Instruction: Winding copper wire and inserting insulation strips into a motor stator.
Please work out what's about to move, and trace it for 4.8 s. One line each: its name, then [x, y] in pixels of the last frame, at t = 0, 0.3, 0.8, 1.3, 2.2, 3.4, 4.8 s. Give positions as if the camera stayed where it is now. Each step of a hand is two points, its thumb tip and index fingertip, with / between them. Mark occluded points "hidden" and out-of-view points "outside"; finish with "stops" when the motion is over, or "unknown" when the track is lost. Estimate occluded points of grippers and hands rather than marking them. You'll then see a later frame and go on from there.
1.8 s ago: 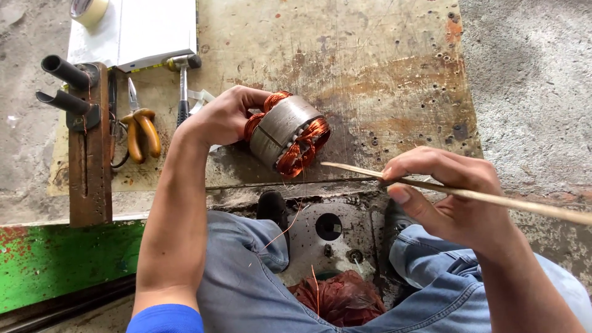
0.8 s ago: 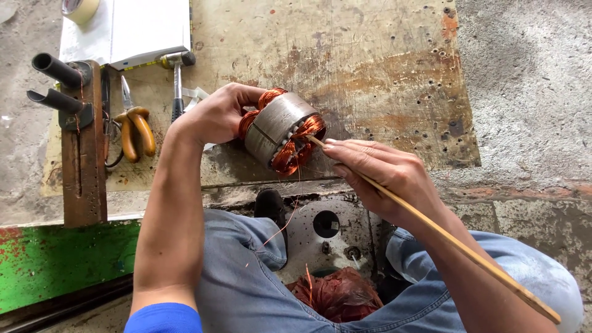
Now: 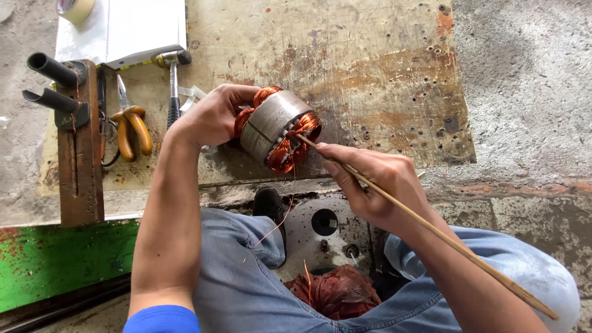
long wooden stick: [426, 225] [417, 232] [410, 241] [415, 225] [406, 240] [398, 239] [393, 237]
right hand: [325, 170]/[319, 148] [336, 181]/[328, 160] [343, 190]/[333, 169] [329, 167]/[318, 147] [325, 180]/[318, 156] [324, 177]/[313, 156] [316, 171]/[306, 151]

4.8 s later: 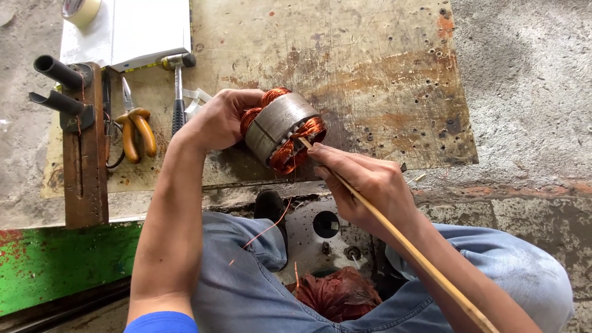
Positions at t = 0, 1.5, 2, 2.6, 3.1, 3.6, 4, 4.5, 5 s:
long wooden stick: [400, 236] [394, 243] [390, 243] [388, 243] [386, 242] [391, 245] [378, 245] [389, 247] [386, 246]
left hand: [263, 130]/[286, 107] [271, 126]/[287, 103] [276, 130]/[292, 105] [278, 128]/[293, 104] [275, 131]/[293, 106] [274, 133]/[295, 105] [276, 131]/[293, 104] [273, 132]/[292, 104] [285, 134]/[292, 112]
right hand: [323, 172]/[313, 151] [332, 190]/[325, 167] [336, 195]/[327, 176] [328, 189]/[322, 171] [321, 174]/[311, 156] [326, 184]/[319, 163] [317, 180]/[312, 160] [325, 188]/[318, 169] [321, 177]/[312, 165]

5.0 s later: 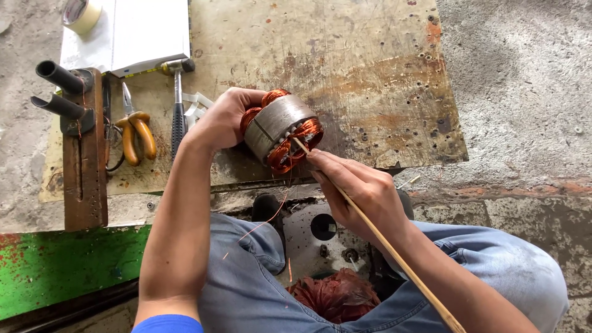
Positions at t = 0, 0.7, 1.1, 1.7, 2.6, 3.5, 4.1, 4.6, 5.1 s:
motor stator with copper windings: [282, 131] [275, 131] [273, 133] [263, 132] [269, 120] stops
long wooden stick: [381, 238] [410, 222] [384, 79] [380, 83] stops
white insulation strip: hidden hidden hidden hidden hidden [317, 137] [299, 149] [295, 144] [298, 143]
left hand: [282, 134]/[289, 113] [283, 133]/[288, 115] [274, 129]/[287, 111] [276, 128]/[282, 112] [219, 137]/[209, 116] [307, 134]/[290, 122] [302, 162]/[286, 137] [295, 156]/[283, 132] [291, 147]/[286, 137]
right hand: [318, 173]/[309, 162] [375, 189]/[360, 178] [386, 104]/[394, 84] [299, 157]/[297, 154] [321, 152]/[318, 143] [309, 133]/[313, 117] [302, 152]/[309, 130] [302, 148]/[308, 127] [303, 141]/[307, 134]

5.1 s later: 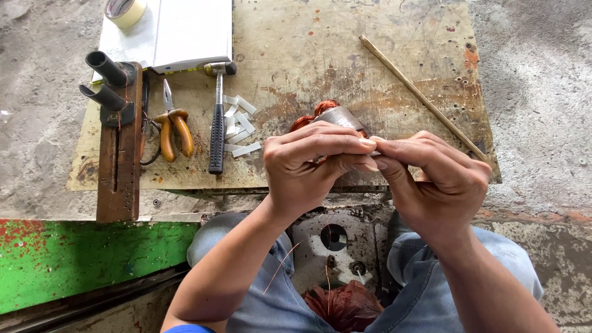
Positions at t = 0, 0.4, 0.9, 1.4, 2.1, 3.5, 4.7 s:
motor stator with copper windings: [333, 128] [333, 128] [333, 128] [333, 128] [329, 140] stops
white insulation strip: [373, 154] [380, 162] [372, 151] [380, 149] [348, 156] hidden hidden
left hand: [369, 158]/[366, 148] [367, 161]/[373, 151] [372, 156]/[363, 140] [377, 152]/[378, 141] [305, 102]/[330, 98] [324, 120]/[292, 159] [327, 117]/[304, 161]
right hand: [375, 153]/[380, 146] [379, 172]/[380, 147] [376, 154]/[382, 145] [377, 157]/[394, 144] [352, 167]/[356, 160] [351, 171]/[346, 165] [352, 159]/[354, 157]

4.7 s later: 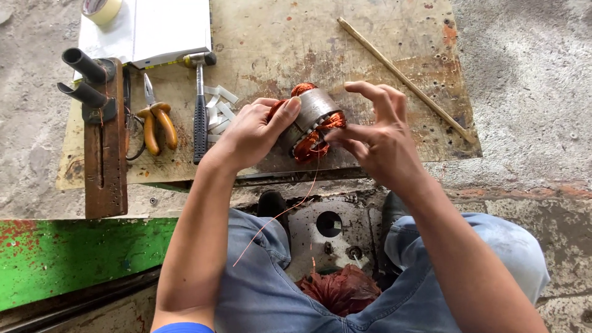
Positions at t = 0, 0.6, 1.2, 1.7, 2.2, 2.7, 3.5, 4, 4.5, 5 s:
small mallet with black grip: [200, 99] [200, 99] [200, 99] [200, 99] [202, 101] [204, 61] [405, 101] [357, 199] [345, 185] [351, 183]
left hand: [300, 98]/[283, 145] [300, 100]/[284, 145] [296, 104]/[285, 136] [293, 108]/[280, 143] [206, 94]/[188, 84] [194, 57]/[203, 41] [340, 134]/[340, 119] [273, 109]/[286, 130] [282, 107]/[260, 141] [282, 109]/[257, 142]
right hand: [333, 141]/[335, 139] [327, 128]/[343, 132] [327, 151]/[320, 152] [321, 155]/[310, 161] [386, 126]/[376, 130] [382, 152]/[364, 128] [384, 136]/[393, 132] [348, 209]/[360, 188] [351, 200]/[346, 179] [358, 196]/[354, 175]

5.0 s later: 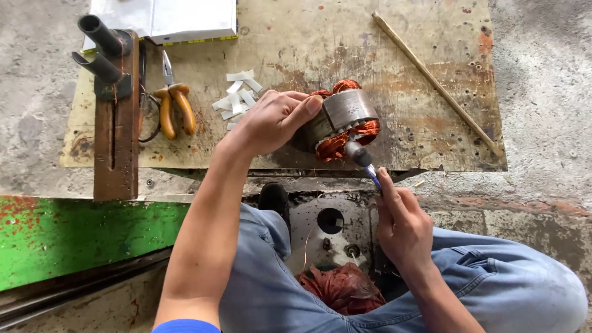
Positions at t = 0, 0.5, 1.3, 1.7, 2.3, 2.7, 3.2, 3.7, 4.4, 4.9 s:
motor stator with copper windings: [344, 118] [343, 120] [339, 123] [338, 121] [342, 127] [353, 130] [342, 127] [348, 127] [351, 126] [346, 128]
small mallet with black grip: [378, 185] [372, 190] [446, 85] stops
left hand: [319, 102]/[286, 134] [323, 103]/[291, 141] [334, 105]/[360, 76] [337, 105]/[362, 83] [333, 95]/[322, 60] [340, 104]/[372, 77] [328, 112]/[346, 88] [329, 114]/[353, 75] [329, 116]/[361, 87] [362, 178]/[348, 88]
right hand: [380, 198]/[380, 176] [368, 203]/[372, 179] [448, 101]/[452, 79] [376, 198]/[385, 204] [383, 184]/[370, 198] [410, 140]/[406, 105] [353, 174]/[351, 160] [355, 168]/[347, 166] [357, 182]/[350, 154] [449, 128]/[458, 103]

